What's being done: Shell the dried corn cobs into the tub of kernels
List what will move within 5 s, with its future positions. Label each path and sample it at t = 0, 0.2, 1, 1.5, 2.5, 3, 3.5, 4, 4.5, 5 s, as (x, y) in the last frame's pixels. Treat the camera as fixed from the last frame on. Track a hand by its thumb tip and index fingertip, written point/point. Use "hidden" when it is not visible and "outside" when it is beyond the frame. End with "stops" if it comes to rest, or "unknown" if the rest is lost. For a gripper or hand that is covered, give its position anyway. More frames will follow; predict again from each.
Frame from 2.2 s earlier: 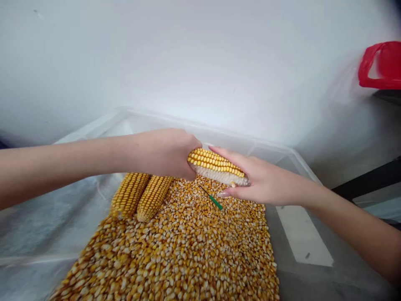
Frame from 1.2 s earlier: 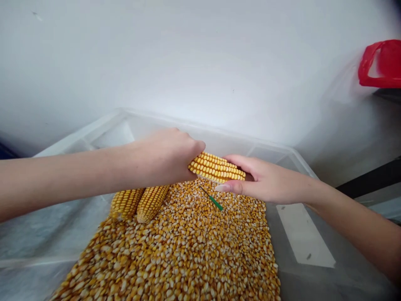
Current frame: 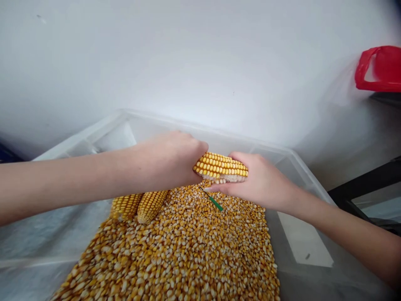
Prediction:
partly shelled corn cob: (219, 168) (220, 169) (224, 161) (215, 131) (178, 126) (174, 127) (176, 127) (173, 130) (176, 127) (175, 133)
left hand: (201, 174)/(193, 170) (201, 174)/(192, 170) (216, 171)/(210, 167) (200, 127)/(207, 109) (176, 82)/(201, 114) (171, 71)/(202, 114) (171, 78)/(202, 110) (171, 76)/(199, 118) (171, 73)/(207, 112) (179, 74)/(206, 122)
right hand: (217, 187)/(226, 177) (216, 189)/(226, 179) (227, 193)/(224, 174) (207, 156)/(218, 147) (138, 140)/(166, 129) (138, 143)/(159, 134) (138, 142)/(159, 137) (139, 150)/(154, 140) (143, 148)/(156, 142) (141, 153)/(152, 154)

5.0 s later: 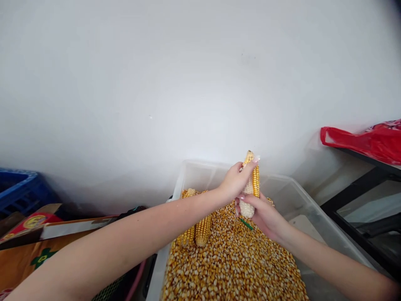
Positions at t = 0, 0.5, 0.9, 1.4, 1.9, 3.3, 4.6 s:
partly shelled corn cob: (251, 184) (250, 186) (249, 187) (252, 185) (250, 189) (252, 191) (265, 190)
right hand: (240, 196)/(239, 195) (238, 201)/(236, 198) (234, 204)/(234, 200) (239, 202)/(237, 200) (235, 203)/(234, 194) (243, 204)/(242, 207) (277, 172)/(274, 180)

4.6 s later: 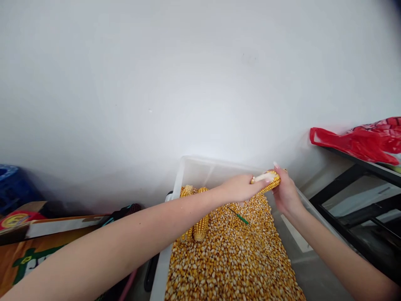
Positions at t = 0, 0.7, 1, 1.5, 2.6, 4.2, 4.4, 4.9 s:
partly shelled corn cob: (264, 183) (263, 187) (262, 187) (261, 195) (260, 195) (259, 183) (261, 186) (254, 184)
left hand: (271, 175)/(264, 193) (268, 171)/(267, 197) (265, 171)/(257, 196) (263, 182)/(264, 205) (253, 172)/(255, 193) (253, 163)/(262, 181) (259, 166)/(268, 183) unknown
right hand: (274, 167)/(271, 174) (276, 170)/(277, 179) (269, 172)/(272, 181) (273, 178)/(275, 184) (274, 176)/(277, 184) (268, 163)/(274, 171) (268, 164)/(273, 172) (256, 164)/(260, 171)

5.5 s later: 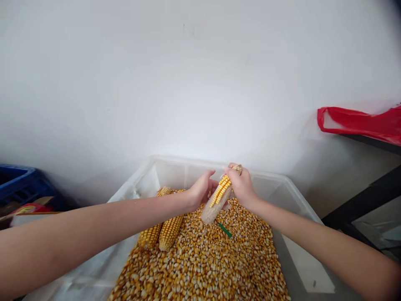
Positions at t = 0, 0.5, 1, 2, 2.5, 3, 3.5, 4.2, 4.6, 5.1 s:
partly shelled corn cob: (219, 196) (215, 188) (211, 181) (217, 177) (213, 189) (212, 201) (213, 201) (214, 207) stops
left hand: (219, 173)/(229, 191) (220, 163)/(228, 182) unknown
right hand: (224, 168)/(230, 178) (236, 159)/(230, 168) (203, 199)/(212, 166) (214, 196)/(207, 186) (216, 178)/(205, 182) (218, 187)/(201, 183) (217, 180)/(202, 179) (219, 179)/(204, 187) (220, 176)/(202, 184) (219, 176)/(200, 186)

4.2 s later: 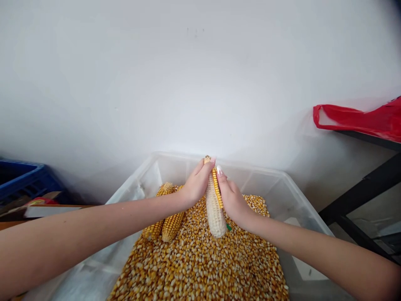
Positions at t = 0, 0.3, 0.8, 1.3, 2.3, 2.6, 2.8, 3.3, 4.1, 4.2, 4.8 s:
partly shelled corn cob: (214, 197) (214, 196) (215, 197) (215, 197) (210, 200) (210, 199) (208, 200) (209, 201) (208, 199) (209, 201) (206, 201)
left hand: (215, 159)/(221, 166) (217, 162)/(222, 168) (216, 160)/(229, 170) (216, 159)/(227, 172) (217, 158)/(221, 168) unknown
right hand: (219, 172)/(205, 179) (219, 169)/(203, 177) (219, 169)/(201, 179) (219, 167)/(201, 178) (216, 173)/(202, 182) (208, 180)/(200, 182) (211, 180)/(200, 187) (209, 193)/(201, 194) (205, 207)/(196, 190) (208, 211)/(196, 197) (213, 222)/(195, 194)

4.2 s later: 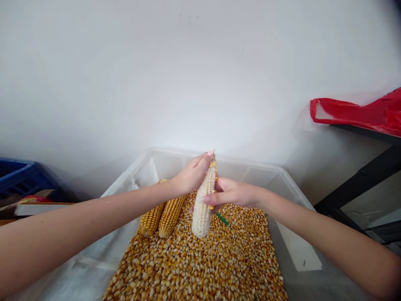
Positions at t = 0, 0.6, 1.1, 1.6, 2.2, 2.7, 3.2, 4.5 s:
partly shelled corn cob: (205, 195) (201, 195) (203, 186) (207, 179) (203, 181) (205, 183) (177, 188) hidden
left hand: (214, 154)/(217, 172) (214, 150)/(220, 175) (213, 147)/(222, 160) (219, 162)/(217, 164) (215, 163)/(208, 170) (215, 162)/(206, 173) (193, 162)/(184, 171) unknown
right hand: (204, 205)/(192, 192) (208, 215)/(191, 189) (197, 187)/(197, 167) (200, 182)/(207, 172) (197, 183)/(199, 180) (198, 184)/(201, 180) (208, 246)/(210, 240) unknown

